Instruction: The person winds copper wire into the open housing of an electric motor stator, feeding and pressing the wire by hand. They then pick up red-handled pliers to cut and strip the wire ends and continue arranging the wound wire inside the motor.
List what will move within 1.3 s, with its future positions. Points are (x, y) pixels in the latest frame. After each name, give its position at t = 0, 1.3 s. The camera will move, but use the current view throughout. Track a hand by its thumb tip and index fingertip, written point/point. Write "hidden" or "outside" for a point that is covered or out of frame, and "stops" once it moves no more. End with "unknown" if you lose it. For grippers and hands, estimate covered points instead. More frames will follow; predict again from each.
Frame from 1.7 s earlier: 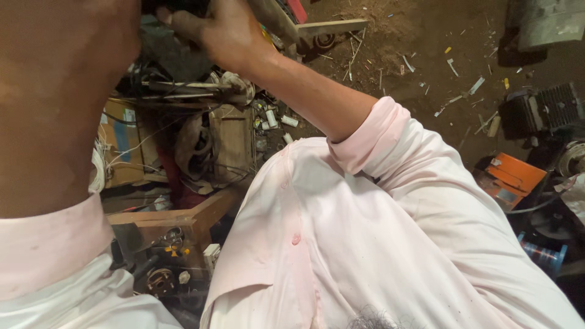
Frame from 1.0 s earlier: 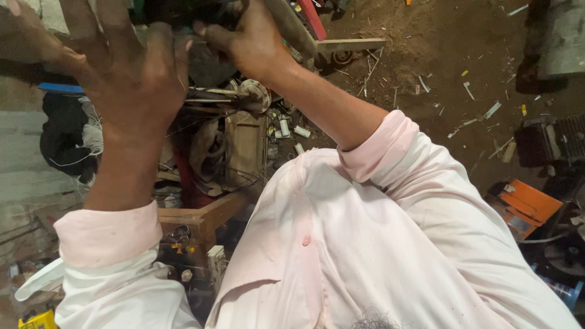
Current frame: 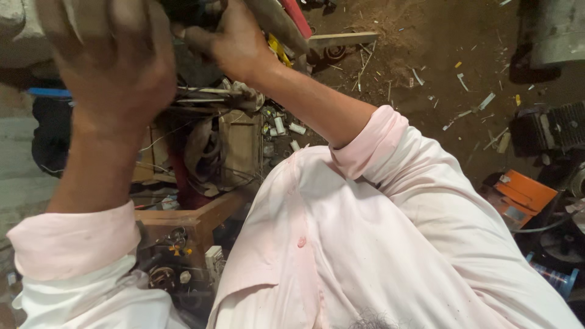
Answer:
left hand: (131, 23)/(131, 3) (152, 72)/(129, 70)
right hand: (182, 30)/(189, 17) (184, 49)/(176, 36)

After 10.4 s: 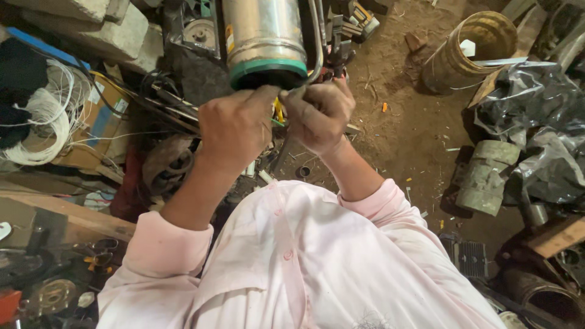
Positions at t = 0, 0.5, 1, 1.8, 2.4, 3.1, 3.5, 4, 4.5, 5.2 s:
red-handled pliers: (341, 71) (341, 71) (341, 71) (341, 71) (341, 71) (341, 71) (341, 71) (341, 71) (341, 71) (334, 84)
thin green wire: (277, 121) (264, 111) (269, 107) (276, 101) (268, 99) (257, 96) (248, 149) (288, 109) (272, 116) (250, 126)
left hand: (269, 97)/(272, 90) (269, 94)/(262, 99) (269, 96)/(261, 98) (262, 104)/(259, 99) (262, 99)/(251, 96) (241, 74)/(239, 65) (265, 117)/(254, 110) (246, 104)/(246, 96) (262, 80)/(252, 82) (256, 95)/(249, 85)
right hand: (282, 97)/(287, 101) (286, 96)/(285, 91) (283, 100)/(282, 93) (284, 108)/(289, 109) (268, 112)/(273, 101) (259, 121)/(273, 117) (275, 123)/(277, 122) (292, 120)/(295, 120) (226, 133)/(238, 122) (325, 108)/(334, 102)

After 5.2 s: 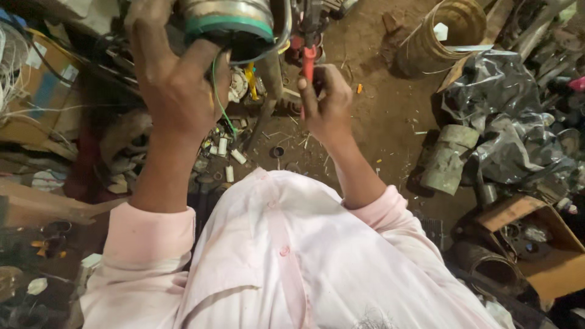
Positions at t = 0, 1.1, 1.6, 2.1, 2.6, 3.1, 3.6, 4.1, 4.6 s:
red-handled pliers: (309, 55) (362, 101) (383, 106) (338, 121) (309, 110) (245, 115) (250, 113) (250, 128) (250, 130)
thin green wire: (218, 96) (210, 96) (232, 106) (250, 112) (191, 100) (204, 87) (201, 99) (240, 78) (231, 69)
left hand: (224, 61)/(215, 48) (213, 49)/(208, 41) (238, 86)/(214, 68) (220, 85)/(203, 77) (179, 55)/(152, 60) (185, 49)/(156, 53) (190, 69)/(176, 49) (173, 56)/(172, 49) (183, 22)/(181, 27)
right hand: (300, 81)/(308, 75) (373, 154)/(352, 139) (364, 151)/(360, 149) (361, 159)/(345, 154) (320, 155)/(303, 142) (292, 156)/(254, 140) (280, 158)/(265, 145) (273, 171)/(258, 155) (270, 178)/(250, 159)

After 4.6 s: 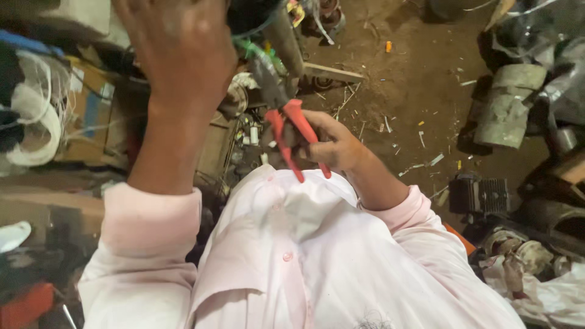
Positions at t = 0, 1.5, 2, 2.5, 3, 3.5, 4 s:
red-handled pliers: (282, 110) (251, 60) (249, 81) (234, 123) (81, 235) (82, 243) (79, 258)
thin green wire: (256, 51) (228, 96) (190, 141) hidden hidden hidden hidden
left hand: (205, 14)/(203, 19) (223, 40)/(209, 38) (192, 95)/(188, 89) (196, 187)/(180, 191) (138, 185)/(147, 182) (121, 225)/(116, 229) (215, 135)/(186, 108)
right hand: (309, 154)/(287, 138) (287, 122)/(258, 108) (296, 124)/(274, 98) (295, 117)/(276, 113) (177, 201)/(146, 188) (239, 178)/(224, 157) (276, 146)/(268, 119)

